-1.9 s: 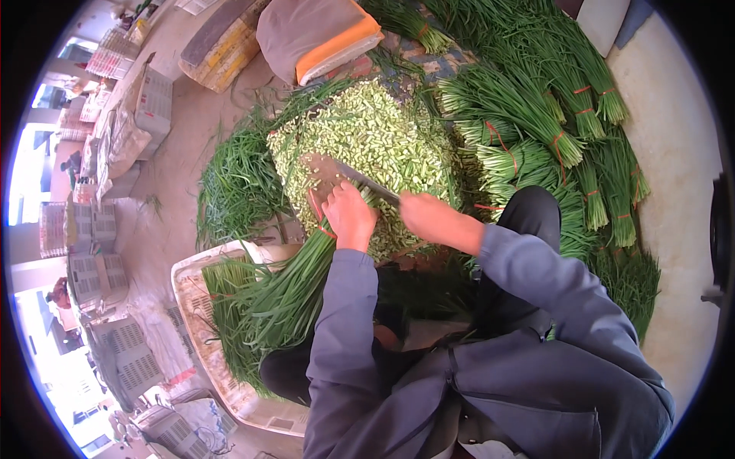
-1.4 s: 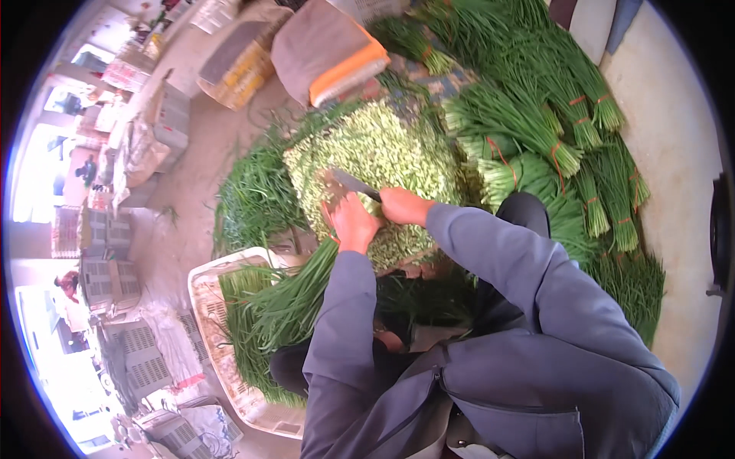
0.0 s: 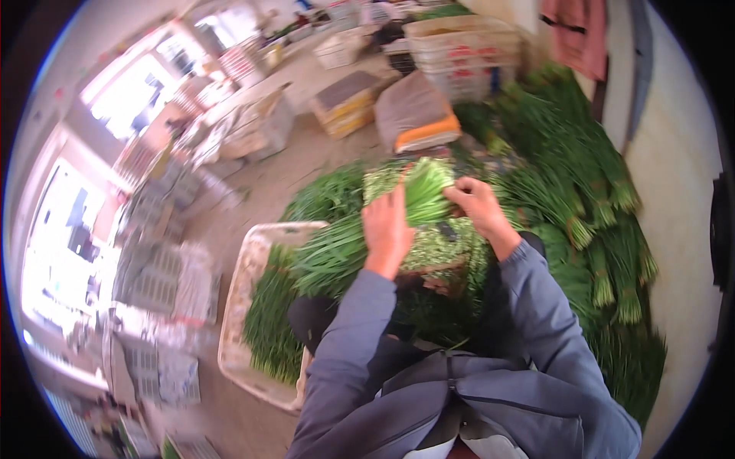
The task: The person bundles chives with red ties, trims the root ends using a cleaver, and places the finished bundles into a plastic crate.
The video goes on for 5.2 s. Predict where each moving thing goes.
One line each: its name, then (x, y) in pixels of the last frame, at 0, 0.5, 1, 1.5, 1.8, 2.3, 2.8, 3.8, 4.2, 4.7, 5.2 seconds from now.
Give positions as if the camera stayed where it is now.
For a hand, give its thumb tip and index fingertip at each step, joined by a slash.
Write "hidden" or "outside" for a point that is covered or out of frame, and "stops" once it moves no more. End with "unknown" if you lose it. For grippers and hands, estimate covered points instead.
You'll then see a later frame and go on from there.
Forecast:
chive bundle with red tie: (358, 235) (385, 183) (395, 238) (370, 224) (342, 224) (354, 218) (384, 216) (399, 216) (392, 219) (396, 218) (407, 219)
left hand: (408, 220)/(400, 188) (406, 216)/(422, 199) (395, 240)/(411, 243) (374, 225)/(382, 226) (351, 227)/(354, 224) (364, 233)/(367, 223) (405, 245)/(397, 231) (412, 244)/(406, 231) (410, 242)/(401, 230) (416, 241)/(402, 229) (421, 244)/(404, 231)
right hand: (448, 189)/(451, 192) (452, 209)/(428, 223) (424, 278)/(425, 268) (429, 282)/(428, 279) (408, 282)/(416, 279) (408, 248)/(410, 249) (384, 212)/(386, 205) (403, 267)/(401, 269) (387, 231)/(385, 219) (381, 197)/(386, 183) (379, 190)/(384, 194)

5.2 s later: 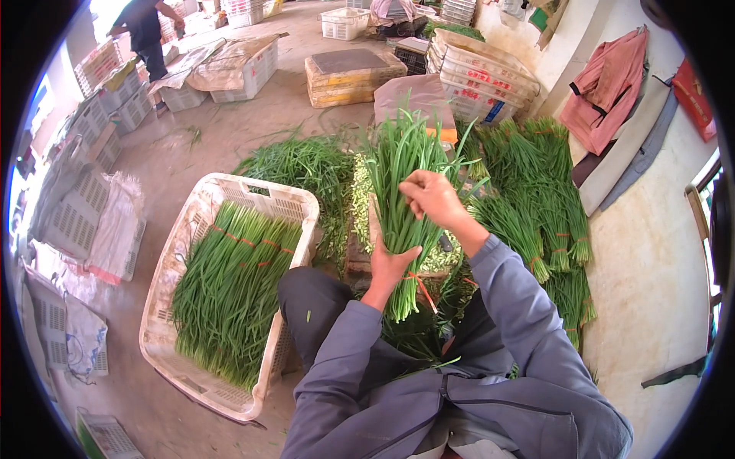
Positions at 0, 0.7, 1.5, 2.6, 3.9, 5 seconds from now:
chive bundle with red tie: (404, 218) (396, 212) (414, 225) (491, 191) (383, 233) (375, 233)
left hand: (415, 248)/(397, 229) (414, 249)/(387, 223) (376, 235)/(385, 232) (376, 289)/(373, 286) (371, 235)/(394, 232) (350, 229)/(378, 221)
right hand: (406, 181)/(407, 186) (430, 213)/(425, 221) (421, 237)/(423, 226) (503, 197)/(487, 193) (422, 232)/(425, 235) (401, 279)/(409, 246)

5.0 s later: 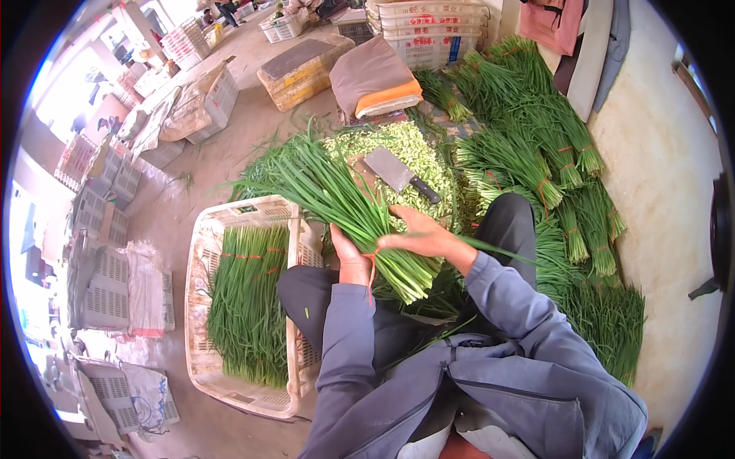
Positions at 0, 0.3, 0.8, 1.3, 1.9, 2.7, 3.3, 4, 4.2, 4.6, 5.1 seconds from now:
chive bundle with red tie: (350, 210) (346, 210) (331, 213) (341, 209) (366, 205) (378, 208) (369, 209) (369, 204) (376, 203) (377, 204) (372, 208)
left hand: (328, 214)/(353, 198) (333, 213)/(354, 200) (310, 216)/(326, 201) (329, 210)/(354, 198) (360, 209)/(379, 201) (367, 217)/(387, 212) (353, 212)/(379, 203) (364, 215)/(376, 202) (360, 213)/(374, 197) (367, 216)/(374, 196) (377, 216)/(380, 202)
right hand: (385, 247)/(389, 211) (398, 218)/(402, 223) (437, 276)/(427, 263) (393, 243)/(393, 243) (370, 175)/(374, 184) (377, 171)/(376, 168) (394, 255)/(394, 217) (393, 232)/(396, 216) (398, 221)/(403, 208) (395, 232)/(407, 193) (387, 247)/(407, 195)

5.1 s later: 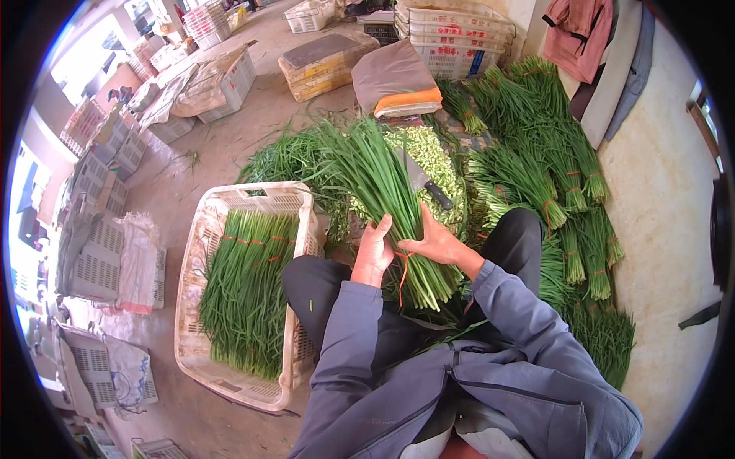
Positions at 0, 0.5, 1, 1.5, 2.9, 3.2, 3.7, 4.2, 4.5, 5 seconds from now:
chive bundle with red tie: (387, 207) (385, 210) (376, 207) (378, 201) (371, 205) (368, 205) (390, 203) (399, 202) (401, 202) (401, 208)
left hand: (391, 215)/(394, 201) (382, 214)/(390, 201) (375, 213)/(387, 200) (377, 211)/(385, 199) (355, 224)/(362, 213) (381, 229)/(372, 218) (400, 230)/(393, 217) (403, 232)/(396, 218) stops
right hand: (398, 246)/(422, 198) (406, 236)/(420, 199) (399, 238)/(400, 224) (400, 242)/(407, 231) (388, 258)/(400, 230) (399, 254)/(413, 229) (414, 158)/(411, 155) (421, 141)/(417, 146) (419, 142)/(417, 153) (401, 147)/(397, 153)

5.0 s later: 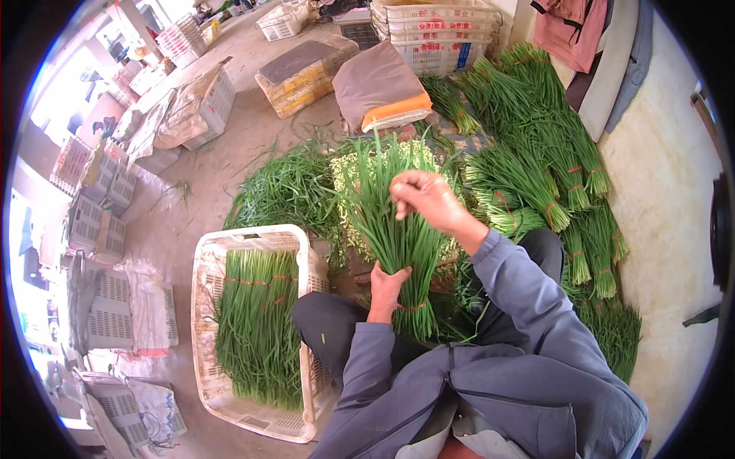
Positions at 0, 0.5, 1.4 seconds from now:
chive bundle with red tie: (400, 241) (413, 239) (382, 237)
left hand: (408, 268)/(399, 255) (413, 272)/(406, 255) (377, 256)/(377, 248)
right hand: (393, 193)/(390, 198) (396, 135)/(396, 150) (406, 238)/(416, 215)

